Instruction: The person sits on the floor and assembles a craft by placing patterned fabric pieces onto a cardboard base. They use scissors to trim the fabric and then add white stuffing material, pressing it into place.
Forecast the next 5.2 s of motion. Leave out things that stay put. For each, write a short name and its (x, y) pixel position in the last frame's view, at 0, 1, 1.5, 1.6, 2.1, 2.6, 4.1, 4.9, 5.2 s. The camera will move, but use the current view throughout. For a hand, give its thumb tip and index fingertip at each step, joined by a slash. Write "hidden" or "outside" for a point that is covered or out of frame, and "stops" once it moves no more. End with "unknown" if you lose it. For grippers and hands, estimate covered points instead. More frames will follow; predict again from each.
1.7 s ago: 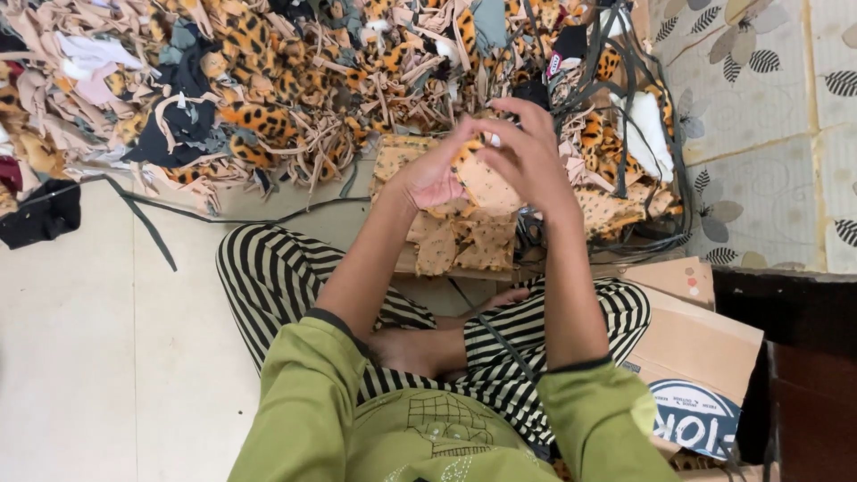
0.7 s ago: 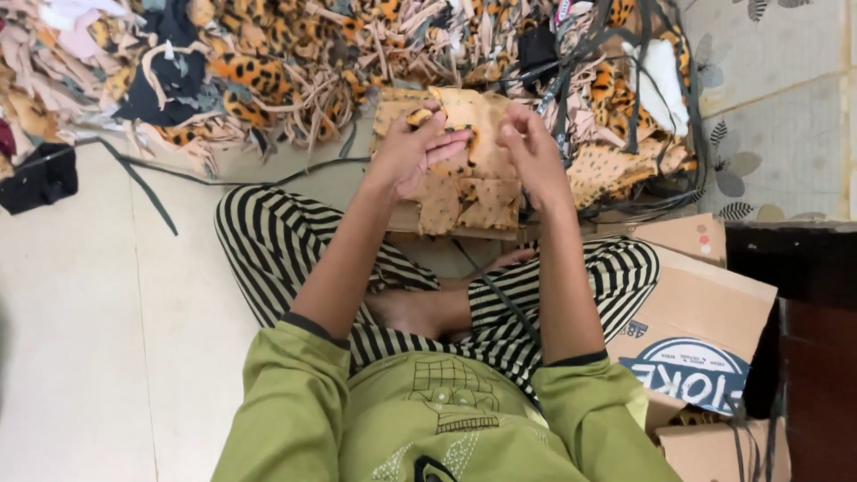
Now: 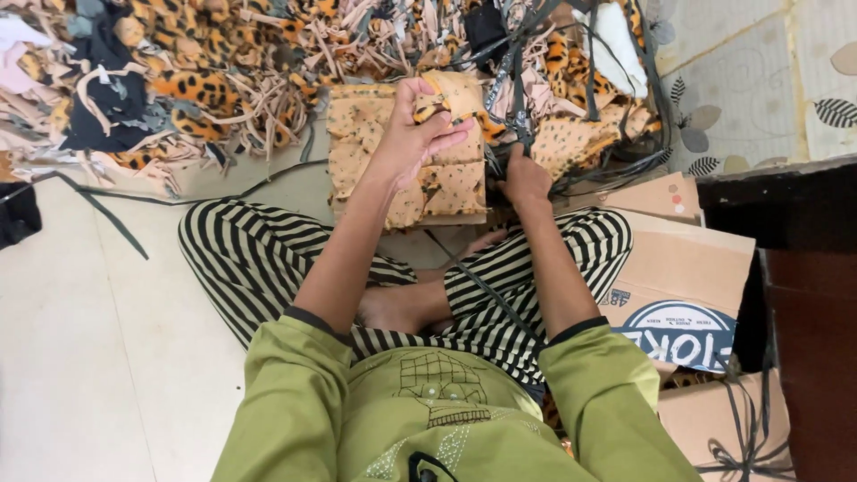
tan-backed leopard fabric piece: (453, 104) (452, 84) (466, 100) (478, 110) (463, 112) (454, 109) (417, 103) (441, 148) (428, 159)
black-handled scissors: (516, 145) (496, 178) (476, 164) (471, 159) (451, 148) (446, 133) (489, 115) (518, 113) (517, 129)
left hand: (449, 117)/(430, 99) (440, 114)/(447, 93) (446, 126)/(457, 98) (450, 129)/(463, 100) (440, 133)/(450, 99) (431, 137)/(438, 93) (424, 113)/(409, 92) (380, 122)/(397, 110) (402, 176)/(388, 132)
right hand: (495, 183)/(516, 159) (505, 213)/(475, 191) (486, 199)/(459, 181) (482, 193)/(454, 175) (449, 176)/(440, 161) (434, 152)/(430, 146) (446, 123)/(466, 109) (476, 123)/(500, 115) (474, 139)/(496, 130)

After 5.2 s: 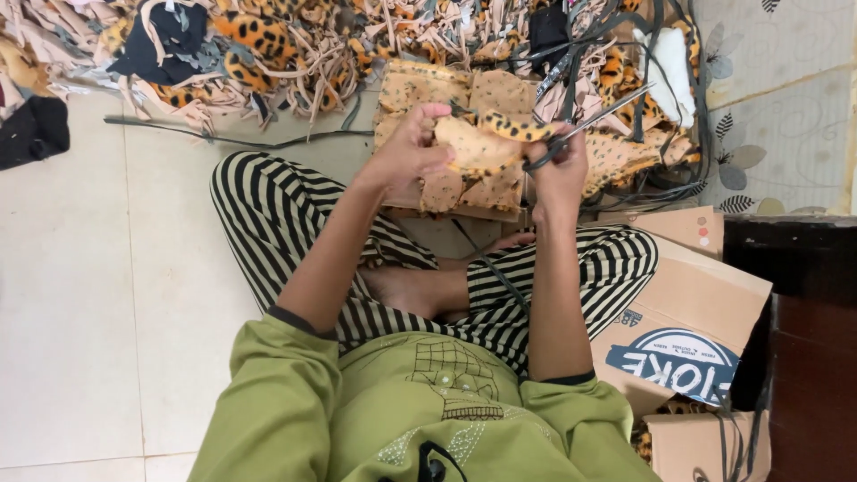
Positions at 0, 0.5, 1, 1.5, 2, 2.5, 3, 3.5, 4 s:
tan-backed leopard fabric piece: (482, 145) (429, 176) (436, 171) (444, 176) (434, 165) stops
black-handled scissors: (573, 131) (507, 150) (497, 134) (465, 127) (507, 139) (567, 158) hidden hidden hidden
bunch of mixed fabric scraps: hidden hidden hidden hidden hidden (452, 32) (437, 16) outside (461, 93)
left hand: (448, 158)/(441, 112) (391, 191)/(394, 167) (404, 177)/(398, 157) (450, 157)/(434, 119) (477, 160)/(474, 117) (462, 66)/(448, 55) (436, 49)/(432, 26) (432, 22)/outside outside/(463, 12)
right hand: (528, 134)/(551, 128) (465, 171)/(486, 158) (472, 161)/(488, 145) (453, 157)/(461, 137) (495, 168)/(508, 143) (562, 191)/(567, 175) (454, 65)/(448, 3) outside (486, 108)/(463, 53)

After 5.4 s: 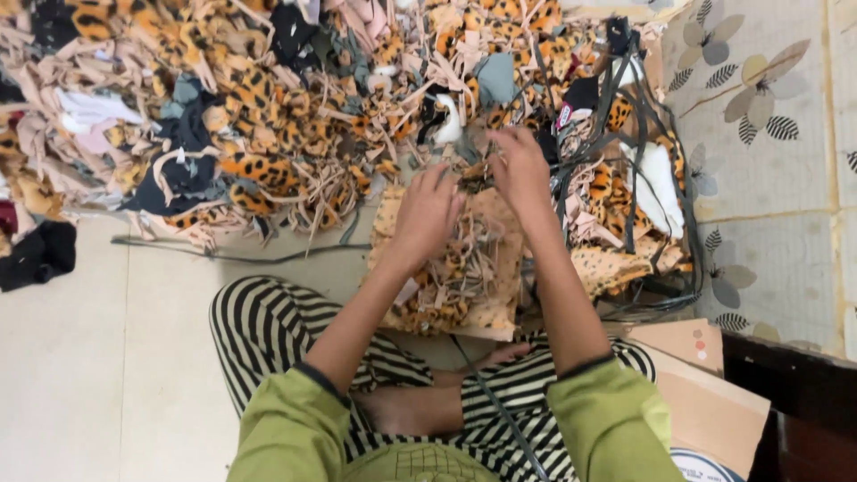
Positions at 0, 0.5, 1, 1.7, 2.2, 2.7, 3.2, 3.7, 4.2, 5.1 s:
small white stuffing piece: (449, 120) (441, 123) (472, 181) (442, 266) (442, 274) (443, 281) stops
clump of beige, leopard and grey scraps: hidden (471, 103) (522, 176) (442, 229) stops
grey fabric scrap: hidden hidden hidden (488, 281) (512, 254) (442, 142) stops
grey fabric scrap: hidden hidden hidden (477, 300) (477, 300) (477, 300) (498, 289) (476, 263) stops
left hand: (465, 195)/(457, 178) (445, 140)/(445, 138) (470, 172)/(473, 140) (446, 261)/(432, 226) (474, 272)/(473, 234) (416, 247)/(419, 226) (404, 265)/(398, 250) (425, 264)/(420, 252) (448, 251)/(445, 217) (459, 245)/(449, 214)
right hand: (491, 155)/(486, 133) (464, 115)/(454, 99) (523, 178)/(520, 155) (511, 271)/(519, 246) (510, 260)/(512, 246) (494, 234)/(496, 221) (507, 272)/(507, 258) (483, 259)/(499, 254) (450, 250)/(453, 217) (455, 206)/(453, 209)

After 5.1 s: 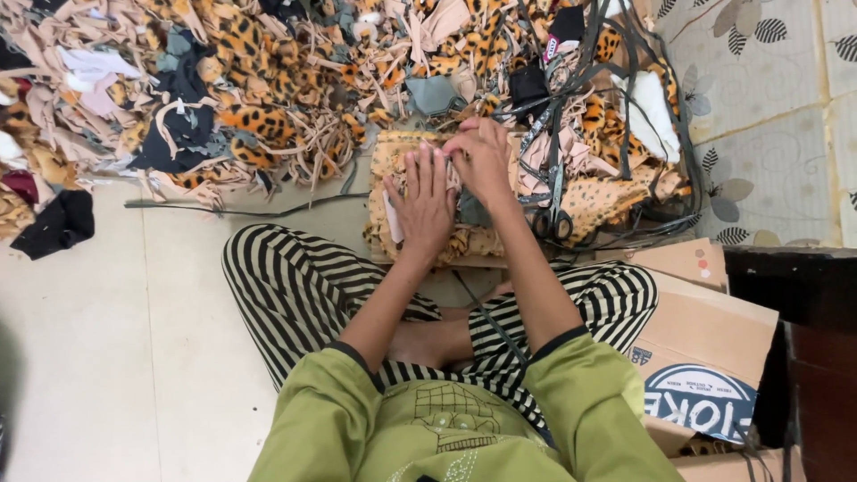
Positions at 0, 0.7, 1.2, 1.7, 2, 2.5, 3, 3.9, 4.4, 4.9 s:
triangular leopard fabric piece: (603, 199) (603, 199) (603, 199) (590, 200) (591, 192) (571, 205) (433, 160) (431, 161) (428, 162) (421, 161)
left hand: (451, 183)/(438, 150) (450, 186)/(442, 155) (490, 178)/(483, 150) (581, 193)/(572, 201) (578, 189)/(584, 202) (575, 180)/(588, 174) (407, 155)/(373, 113) (434, 184)/(421, 158) (436, 183)/(423, 158) (574, 202)/(571, 194)
right hand: (446, 149)/(443, 151) (448, 187)/(444, 156) (558, 178)/(551, 162) (603, 197)/(600, 187) (602, 199)/(595, 189) (620, 218)/(629, 204) (480, 161)/(476, 156) (441, 189)/(445, 159) (450, 185)/(456, 154) (611, 187)/(607, 181)

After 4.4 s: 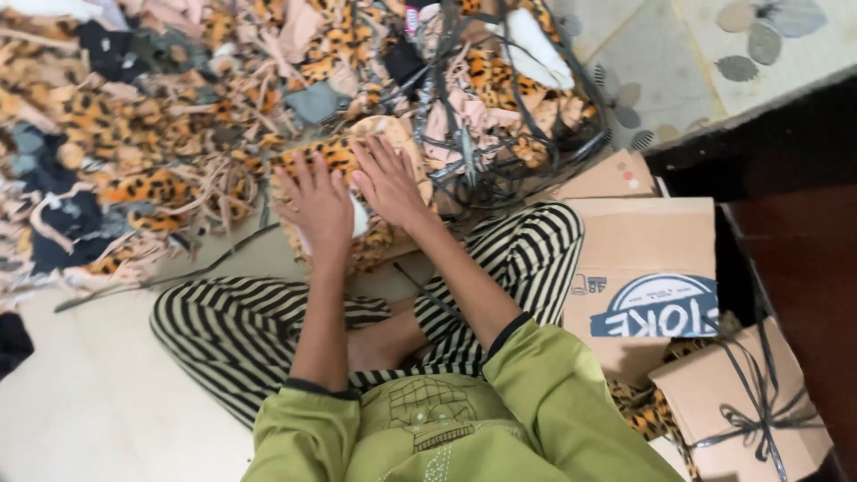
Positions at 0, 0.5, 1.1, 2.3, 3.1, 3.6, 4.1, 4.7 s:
long leopard fabric piece: hidden (548, 106) (535, 103) (490, 102) (414, 184) (404, 176) stops
left hand: (337, 178)/(317, 158) (482, 151)/(478, 144) (475, 116)/(470, 110) (497, 146)/(481, 111) (425, 201)/(408, 179) (391, 155)/(377, 130) (392, 130)/(411, 114) (413, 173)/(406, 142)
right hand: (352, 175)/(348, 144) (522, 124)/(517, 120) (480, 99)/(481, 79) (504, 115)/(515, 69) (423, 157)/(417, 147) (454, 204)/(449, 185) (410, 234)/(413, 211) (410, 219)/(399, 195)

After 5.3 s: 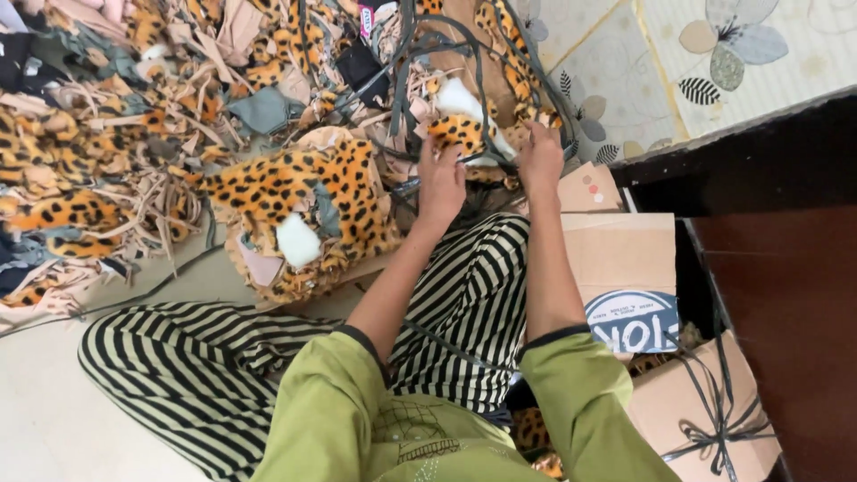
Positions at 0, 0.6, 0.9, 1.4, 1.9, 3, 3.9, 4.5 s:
orange leopard fabric piece: (458, 133) (451, 133) (416, 188) (321, 231) (330, 230) (323, 220) (327, 228) (327, 228)
left hand: (459, 163)/(461, 148) (453, 126)/(422, 111) (403, 179)/(398, 159) (299, 204)/(319, 180) (298, 207)/(314, 200) (311, 181)/(302, 150) (454, 196)/(454, 196) (479, 185)/(478, 161)
right hand: (522, 141)/(528, 122) (452, 148)/(456, 127) (428, 187)/(429, 177) (336, 262)/(352, 276) (349, 263)/(360, 257) (333, 265)/(332, 256) (477, 195)/(475, 187) (508, 169)/(510, 146)

